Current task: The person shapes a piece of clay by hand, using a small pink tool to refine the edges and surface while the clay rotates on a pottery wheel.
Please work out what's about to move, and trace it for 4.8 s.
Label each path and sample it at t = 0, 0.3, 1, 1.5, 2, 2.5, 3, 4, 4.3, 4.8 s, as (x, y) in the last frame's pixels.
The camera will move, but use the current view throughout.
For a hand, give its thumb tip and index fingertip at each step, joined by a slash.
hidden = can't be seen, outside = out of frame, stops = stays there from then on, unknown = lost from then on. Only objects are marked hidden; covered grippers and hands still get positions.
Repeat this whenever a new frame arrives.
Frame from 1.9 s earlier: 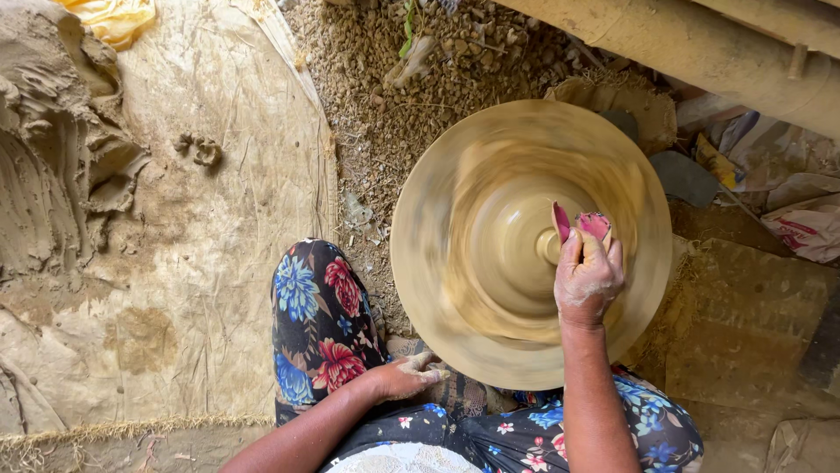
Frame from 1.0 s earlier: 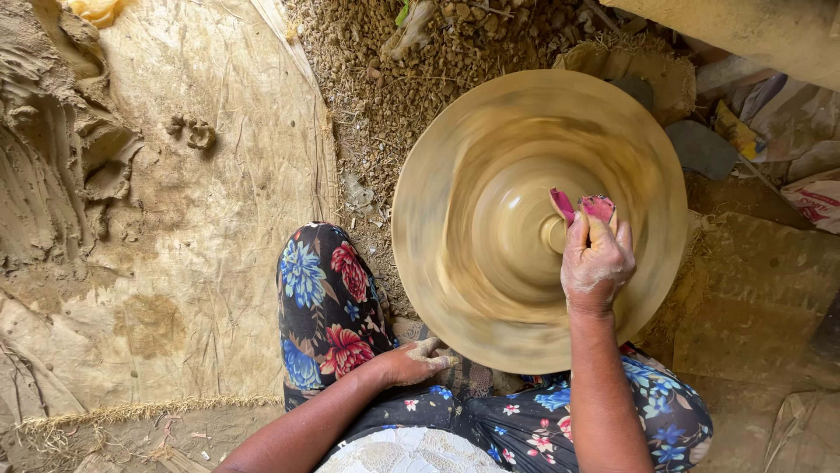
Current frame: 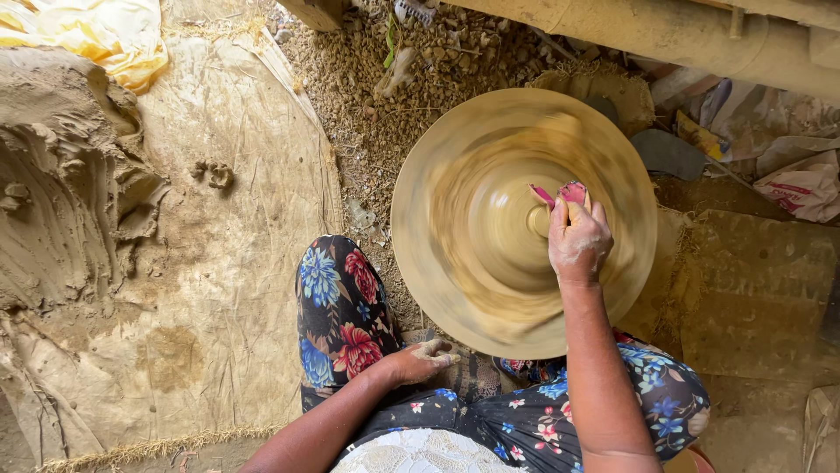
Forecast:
small pink shaping tool: (563, 194) (564, 186) (582, 198) (582, 204) (577, 205) (588, 206) (587, 209) (589, 214) stops
domed clay lid with knob: (526, 219) (521, 214) (523, 212) (522, 213) (521, 213) (525, 211) (526, 211) (530, 203) stops
right hand: (557, 203)/(561, 208) (555, 194)/(558, 203) (563, 213)/(574, 205) (561, 218)/(571, 209) (559, 218)/(569, 210) (566, 223)/(575, 212) (564, 223)/(574, 215) (564, 227)/(577, 217) (569, 224)/(581, 215) (572, 224)/(581, 214)

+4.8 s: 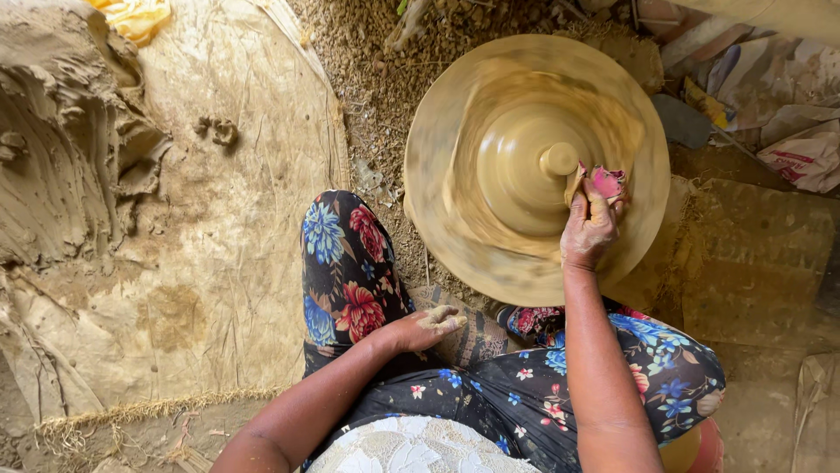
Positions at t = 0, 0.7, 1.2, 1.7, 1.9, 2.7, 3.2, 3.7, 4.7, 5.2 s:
round pottery wheel: (537, 171) (537, 171) (537, 171) (540, 176) (536, 183) (526, 177) (526, 177) (526, 177) (519, 176) (517, 182)
left hand: (461, 322)/(455, 310) (462, 328)/(455, 314) (484, 206)/(489, 184) (435, 215)/(411, 215) (421, 233)/(397, 229) (475, 331)/(471, 322) (470, 325)/(470, 323) (473, 322)/(474, 328) (402, 143)/(389, 124) (395, 151)/(390, 130)
right hand: (577, 191)/(587, 180) (595, 190)/(600, 182) (591, 197)/(595, 189) (592, 193)/(597, 182) (588, 195)/(591, 184) (584, 185)/(589, 179) (577, 185)/(583, 181) (569, 185)/(579, 186) unknown

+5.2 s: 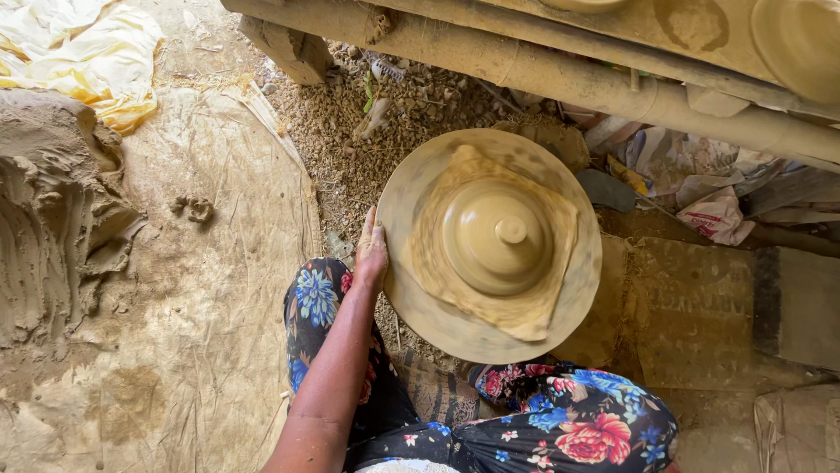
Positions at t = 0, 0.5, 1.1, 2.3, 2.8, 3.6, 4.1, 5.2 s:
domed clay lid with knob: (499, 235) (499, 235) (510, 240) (528, 254) (622, 300) (486, 303) (492, 297) (451, 301)
left hand: (379, 224)/(374, 205) (375, 235)/(367, 212) (477, 240)/(453, 210) (489, 173)/(500, 153) (498, 205)/(524, 175) (505, 254)/(502, 203) (493, 251)/(508, 195) (446, 282)/(472, 227)

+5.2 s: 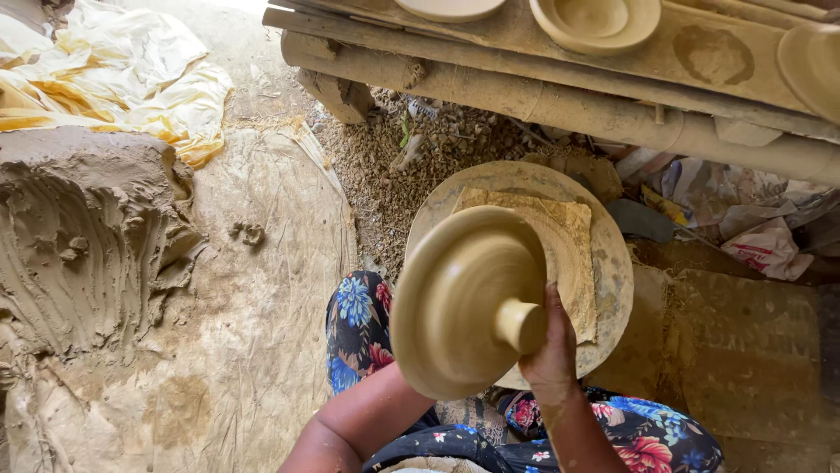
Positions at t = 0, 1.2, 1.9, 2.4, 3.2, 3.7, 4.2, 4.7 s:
domed clay lid with knob: (471, 302) (463, 313) (499, 265) (500, 283) (708, 127) (692, 83) (685, 85) (680, 93)
left hand: (459, 265)/(486, 224) (463, 274)/(511, 246) (400, 243)/(471, 242) (423, 232)/(472, 231) (690, 60)/(707, 43) (711, 9)/(685, 22) (709, 4)/(659, 36) (687, 35)/(673, 39)
right hand: (557, 296)/(535, 283) (571, 303)/(520, 287) (580, 295)/(546, 267) (602, 289)/(560, 270) (817, 132)/(777, 113) (779, 72)/(753, 69) (768, 77)/(736, 76) (783, 89)/(744, 98)

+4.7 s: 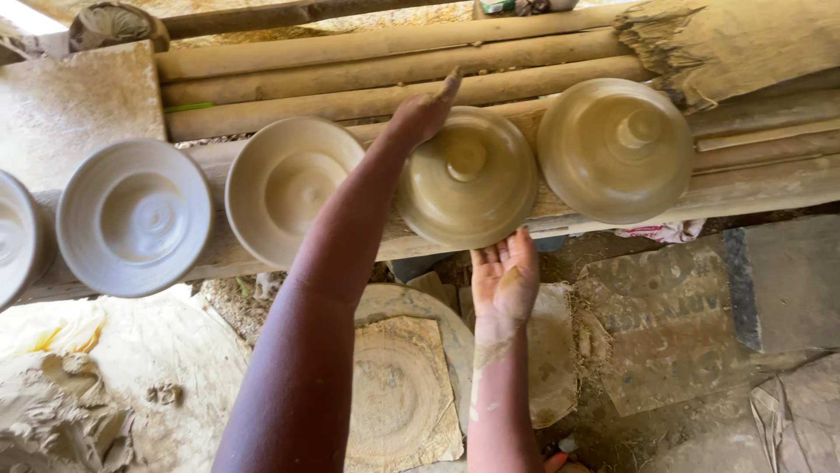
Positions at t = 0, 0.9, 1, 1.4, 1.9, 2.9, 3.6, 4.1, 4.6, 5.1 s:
domed clay lid with knob: (466, 176) (450, 243) (450, 243) (450, 243) (450, 243) hidden hidden hidden hidden hidden
shallow wet brown clay bowl: (294, 191) (330, 251) (346, 316) outside outside outside outside outside outside outside
left hand: (456, 89)/(455, 79) (303, 199)/(292, 182) (306, 278)/(301, 258) outside outside outside outside outside outside outside
right hand: (523, 229)/(506, 212) (415, 332)/(363, 307) (426, 374)/(381, 336) (389, 442)/(362, 402) outside/(311, 423) outside outside outside outside outside

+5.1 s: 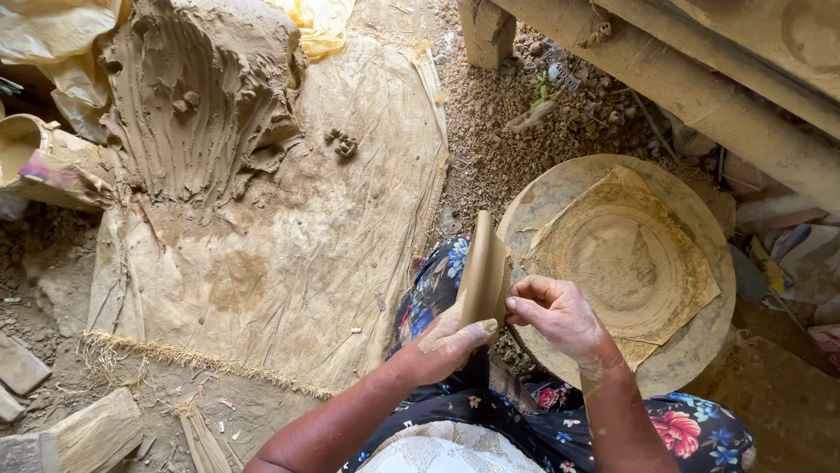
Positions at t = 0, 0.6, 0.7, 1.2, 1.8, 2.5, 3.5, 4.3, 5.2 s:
shallow wet brown clay bowl: (484, 277) (468, 280) (467, 284) (475, 284) (480, 290) (473, 281) (474, 293) (479, 285) (493, 294)
left hand: (490, 325)/(502, 305) (462, 313)/(481, 295) (459, 312)/(479, 297) (467, 312)/(488, 299) (477, 330)/(494, 309) (462, 291)/(489, 276) (467, 297)/(493, 294) (471, 294)/(491, 280) (481, 332)/(496, 293)
right hand: (512, 300)/(505, 299) (549, 292)/(540, 287) (539, 308)/(533, 308) (545, 261)/(558, 198) (504, 287)/(506, 237) (474, 330)/(506, 243) (481, 336)/(505, 257) (478, 318)/(513, 250) (521, 306)/(520, 250)

